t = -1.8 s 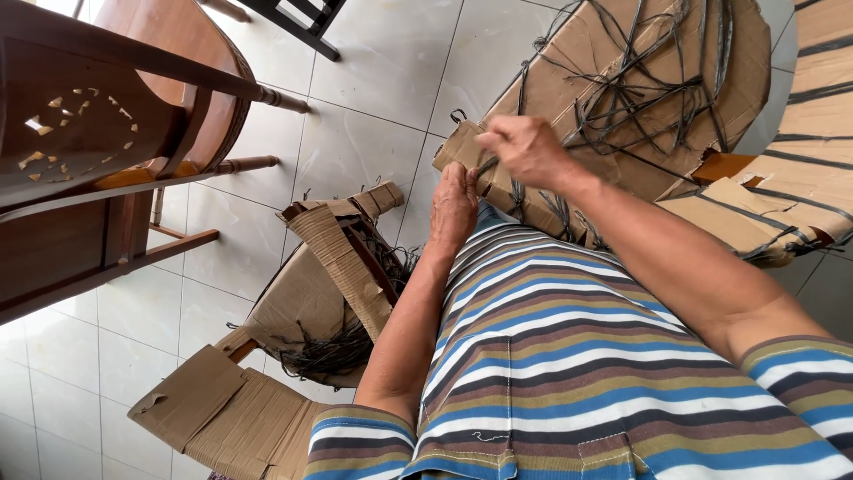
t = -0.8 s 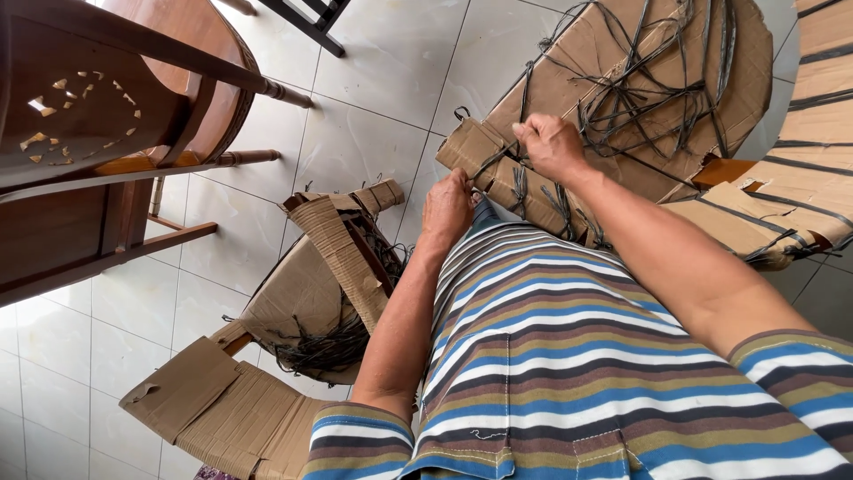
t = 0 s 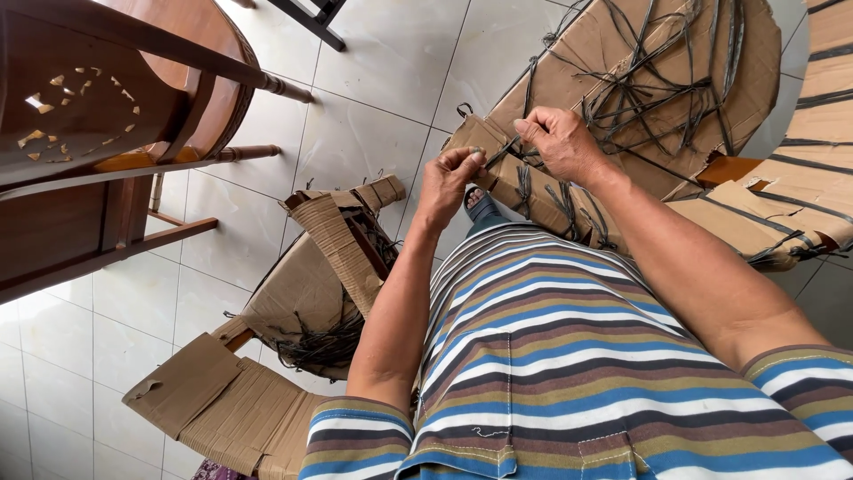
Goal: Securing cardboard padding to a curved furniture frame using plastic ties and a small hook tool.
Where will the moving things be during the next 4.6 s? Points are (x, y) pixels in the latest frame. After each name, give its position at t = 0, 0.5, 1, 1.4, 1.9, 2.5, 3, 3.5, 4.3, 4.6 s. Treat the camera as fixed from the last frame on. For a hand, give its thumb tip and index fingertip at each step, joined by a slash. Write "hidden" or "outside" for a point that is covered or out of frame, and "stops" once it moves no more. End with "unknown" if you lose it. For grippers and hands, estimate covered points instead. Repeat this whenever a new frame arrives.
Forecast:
dark plastic tie: (497, 156) (481, 143) (477, 152) (479, 153) (478, 151) (478, 151) (480, 153) (479, 164) (485, 164) (486, 169)
left hand: (481, 154)/(483, 151) (488, 159)/(493, 151) (488, 160)/(490, 155) (489, 157)/(490, 153) (491, 154)/(493, 151) (486, 148)/(488, 150) (492, 154)/(490, 169) (481, 150)/(486, 156) (473, 164)/(485, 148) (476, 164)/(488, 146)
right hand: (515, 117)/(522, 139) (496, 105)/(484, 112) (493, 151)/(493, 161) (495, 146)/(499, 160) (496, 144)/(500, 163) (494, 141)/(497, 161) (490, 135)/(499, 154) (486, 160)/(495, 174) (492, 150)/(478, 148) (485, 160)/(474, 163)

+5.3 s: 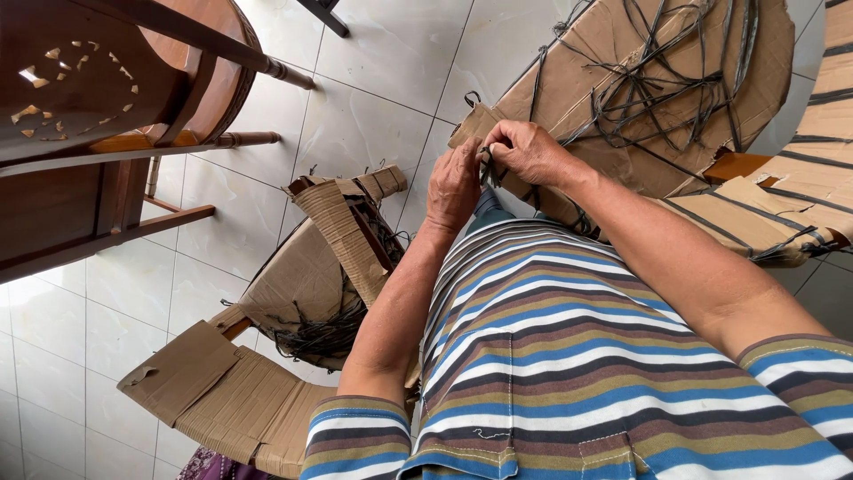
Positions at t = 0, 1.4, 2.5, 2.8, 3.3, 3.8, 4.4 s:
cardboard-wrapped curved chair with black ties along its backrest: (669, 104) (742, 110) (738, 109) (732, 104) (714, 111) (733, 98) (719, 103)
left hand: (479, 154)/(481, 141) (595, 189)/(578, 189) (585, 168)/(581, 171) (587, 167)/(587, 169) (588, 167)/(587, 167) (591, 161)/(591, 163) (592, 142)/(589, 147)
right hand: (491, 150)/(488, 150) (655, 209)/(651, 204) outside outside outside outside (648, 119)/(625, 107)

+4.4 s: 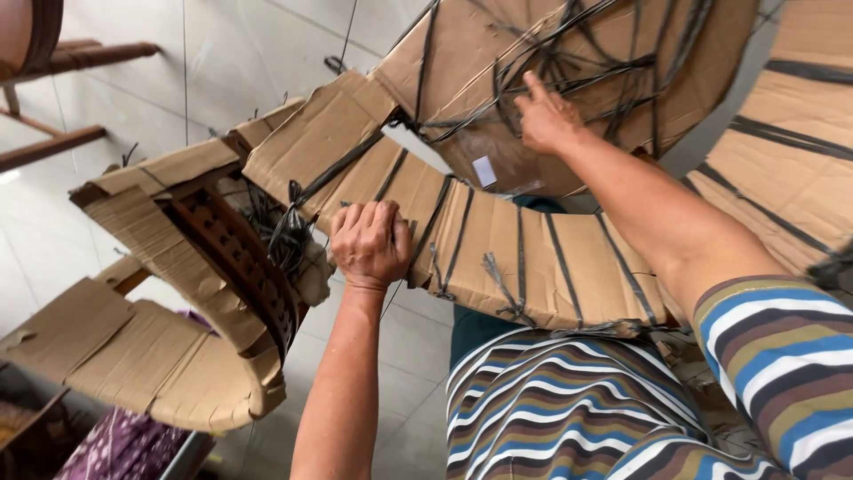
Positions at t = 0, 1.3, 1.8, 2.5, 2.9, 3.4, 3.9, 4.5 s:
dark plastic tie with frayed gray ends: hidden (506, 335) (448, 305) (477, 328) (495, 342) (498, 353) (472, 370) (464, 348)
left hand: (394, 211)/(396, 212) (462, 280)/(490, 270) (338, 249)/(363, 257) (317, 293)/(363, 267) (472, 338)/(460, 284) (495, 341)/(497, 343) (467, 328)/(476, 298) (457, 320)/(468, 308)
right hand: (533, 127)/(516, 100) (539, 376)/(512, 351) (550, 341)/(545, 329) (647, 317)/(629, 304) (609, 323)/(590, 300) (563, 379)/(547, 343) (443, 455)/(426, 454) (517, 399)/(512, 370)

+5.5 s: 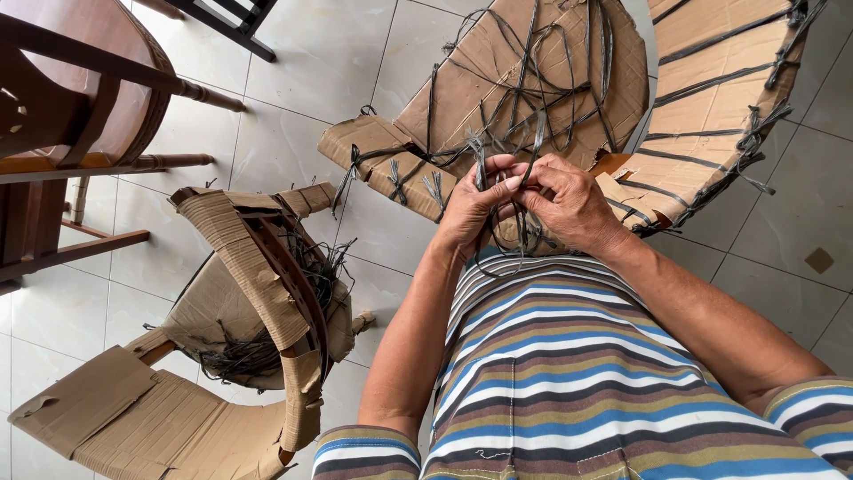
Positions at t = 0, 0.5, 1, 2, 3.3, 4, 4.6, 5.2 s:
dark plastic tie with frayed gray ends: (509, 200) (518, 186) (515, 184) (509, 189) (522, 168) (541, 174) (570, 139) (725, 132)
left hand: (519, 180)/(512, 159) (504, 178)/(493, 158) (502, 180)/(486, 151) (492, 186)/(478, 155) (517, 192)/(529, 181) (412, 184)/(428, 196) (501, 177)/(486, 152) (485, 232)/(484, 243)
right hand: (515, 187)/(515, 184) (525, 168)/(524, 169) (558, 150)/(548, 140) (538, 176)/(515, 175) (543, 179)/(533, 168) (659, 117)/(648, 125) (609, 129)/(593, 126) (766, 96)/(762, 88)

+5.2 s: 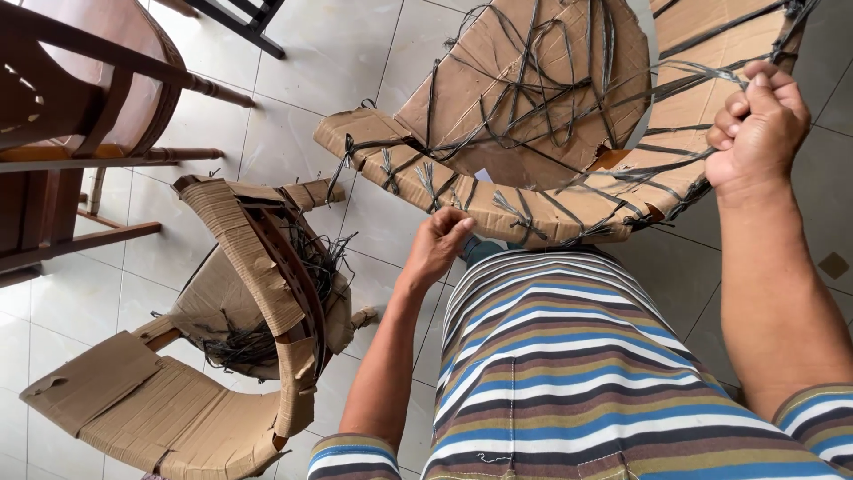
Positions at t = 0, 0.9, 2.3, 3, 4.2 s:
dark plastic tie with frayed gray ends: (713, 120) (672, 92) (665, 22) (550, 107) (524, 122)
left hand: (471, 219)/(471, 230) (474, 177)/(470, 184) (471, 177)/(469, 181) (471, 161)/(471, 163) (460, 169)/(460, 162)
right hand: (755, 83)/(749, 74) (681, 76)/(679, 59) (676, 27)/(673, 14) (565, 103)/(558, 103) (502, 157)/(499, 162)

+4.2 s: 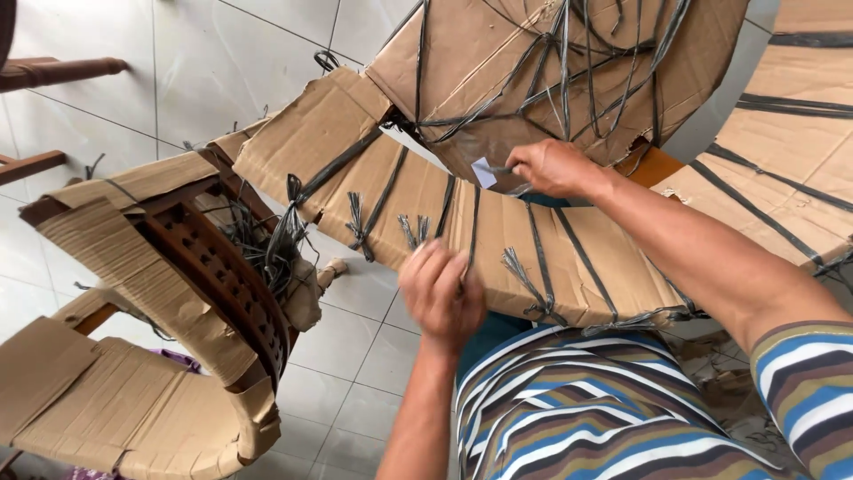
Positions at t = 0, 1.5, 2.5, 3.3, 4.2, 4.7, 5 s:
dark plastic tie with frayed gray ends: (553, 120) (603, 101) (518, 305) (518, 393) (540, 390) (519, 363) (513, 356)
left hand: (465, 266)/(466, 255) (429, 289)/(431, 292) (499, 394)/(500, 407) (510, 425)/(519, 419) (547, 396)/(548, 384) (533, 373)/(536, 368) (510, 359)/(511, 356)
right hand: (514, 169)/(509, 170) (578, 152)/(616, 156) (567, 304)/(573, 302) (532, 416)/(538, 408) (554, 394)/(534, 360) (520, 348)/(521, 347) (528, 352)/(529, 351)

